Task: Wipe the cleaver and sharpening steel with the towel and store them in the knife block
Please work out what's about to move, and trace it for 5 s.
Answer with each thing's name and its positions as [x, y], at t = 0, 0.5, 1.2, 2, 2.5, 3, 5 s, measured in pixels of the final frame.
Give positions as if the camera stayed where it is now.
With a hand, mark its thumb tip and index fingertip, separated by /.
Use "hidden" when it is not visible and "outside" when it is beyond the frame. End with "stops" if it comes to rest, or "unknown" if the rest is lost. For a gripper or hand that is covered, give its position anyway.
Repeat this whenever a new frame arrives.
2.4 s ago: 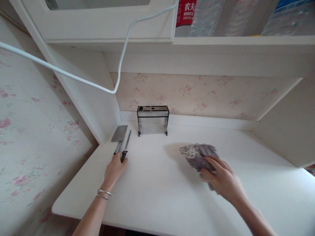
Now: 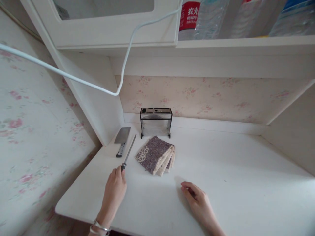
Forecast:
purple patterned towel: [156, 155] [156, 155] [156, 155] [156, 155] [154, 156] [163, 169] [198, 159]
steel cleaver: [122, 138] [122, 138] [122, 138] [122, 138] [114, 139] [122, 153] [176, 159]
black-handled sharpening steel: [125, 163] [128, 155] [132, 155] stops
left hand: [123, 172]/[123, 169] [126, 161]/[125, 160] [127, 157]/[124, 156] [124, 149]/[120, 152] [111, 155]/[112, 159] [112, 178]/[117, 184] [166, 179]/[172, 187]
right hand: [183, 187]/[181, 186] [184, 187]/[182, 186] [185, 187]/[182, 186] [172, 157]/[170, 154] [155, 140]/[161, 137] [167, 154]/[164, 156] [204, 174]/[187, 164]

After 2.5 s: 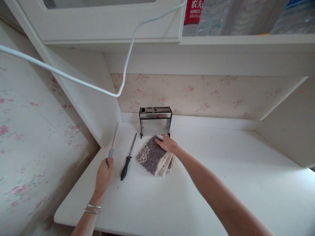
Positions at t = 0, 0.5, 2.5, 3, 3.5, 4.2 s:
purple patterned towel: [156, 156] [166, 170] [201, 158] [207, 161] [193, 155] [186, 167]
steel cleaver: [114, 141] [124, 156] [181, 159] [186, 163] [179, 181] [181, 194]
left hand: [112, 158]/[112, 161] [115, 183]/[120, 189] [171, 181]/[177, 188] [177, 187]/[180, 196] [178, 188]/[182, 196] [183, 194]/[186, 202]
right hand: [157, 140]/[162, 136] [169, 154]/[166, 156] [209, 173]/[190, 164] [226, 158]/[205, 151] [193, 174]/[190, 158] [192, 166]/[189, 160]

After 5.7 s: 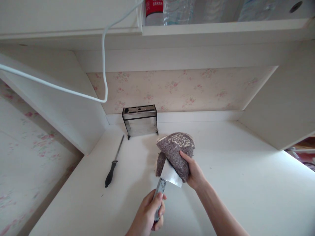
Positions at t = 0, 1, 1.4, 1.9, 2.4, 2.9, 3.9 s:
purple patterned towel: [176, 153] [197, 143] [190, 149] [185, 151] [187, 155] [174, 166] [180, 166]
steel cleaver: [170, 174] [174, 169] [167, 160] [163, 155] [165, 157] [159, 150] [162, 155]
left hand: [160, 192]/[166, 200] [157, 191]/[164, 200] [152, 183]/[159, 191] [153, 180]/[161, 186] [153, 181]/[159, 187] [150, 176]/[153, 183] [155, 176]/[159, 183]
right hand: [180, 151]/[176, 151] [208, 142]/[201, 138] [202, 148]/[195, 144] [191, 156]/[186, 153] [188, 155]/[183, 154] [179, 163]/[174, 159] [188, 160]/[185, 160]

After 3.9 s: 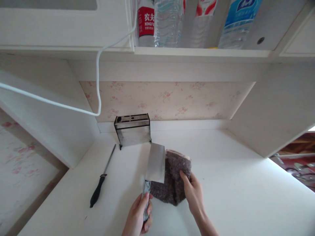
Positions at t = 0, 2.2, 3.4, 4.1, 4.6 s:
purple patterned towel: [173, 178] [173, 167] [170, 163] [164, 170] [163, 170]
steel cleaver: [155, 167] [166, 193] [163, 191] [159, 198] [152, 194]
left hand: [147, 192]/[151, 199] [155, 209]/[156, 220] [150, 209]/[153, 219] [148, 215]/[151, 225] [150, 206]/[154, 217]
right hand: [181, 172]/[178, 172] [176, 163]/[175, 161] [172, 161]/[172, 159] [166, 168]/[165, 166] [165, 167]/[165, 165]

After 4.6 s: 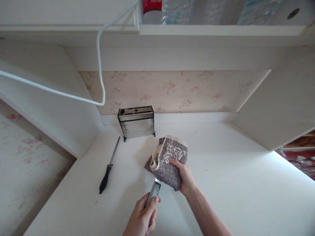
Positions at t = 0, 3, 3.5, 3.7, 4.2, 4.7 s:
steel cleaver: [157, 184] [149, 159] [145, 162] [148, 163] [149, 169] [158, 185]
left hand: [156, 195]/[159, 204] [144, 191]/[139, 181] [143, 191]/[141, 182] [146, 193]/[143, 183] [149, 192]/[147, 183] [156, 200]/[152, 188]
right hand: [170, 159]/[169, 157] [177, 154]/[170, 153] [171, 162]/[164, 161] [173, 156]/[163, 158] [165, 161]/[164, 156] [168, 157]/[172, 151]

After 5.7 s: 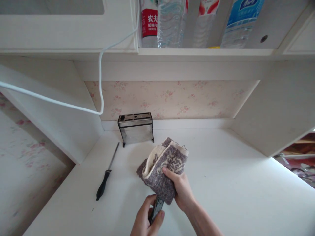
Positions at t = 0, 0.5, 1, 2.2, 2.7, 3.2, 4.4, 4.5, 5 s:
purple patterned towel: [164, 169] [166, 166] [168, 164] [173, 153] [160, 174] [172, 156] [173, 161] [175, 159] [181, 158]
steel cleaver: [158, 203] [162, 200] [159, 189] hidden [158, 214] [162, 188] [163, 188] [166, 186] [169, 184]
left hand: [162, 208]/[160, 200] [163, 214]/[161, 204] [162, 219]/[161, 208] unknown
right hand: [165, 168]/[163, 164] [167, 161]/[168, 157] [167, 161]/[168, 157] [173, 149]/[174, 146] [162, 171]/[162, 165] [173, 152]/[174, 150] [173, 157]/[174, 155] [176, 154]/[177, 153] [181, 153]/[181, 151]

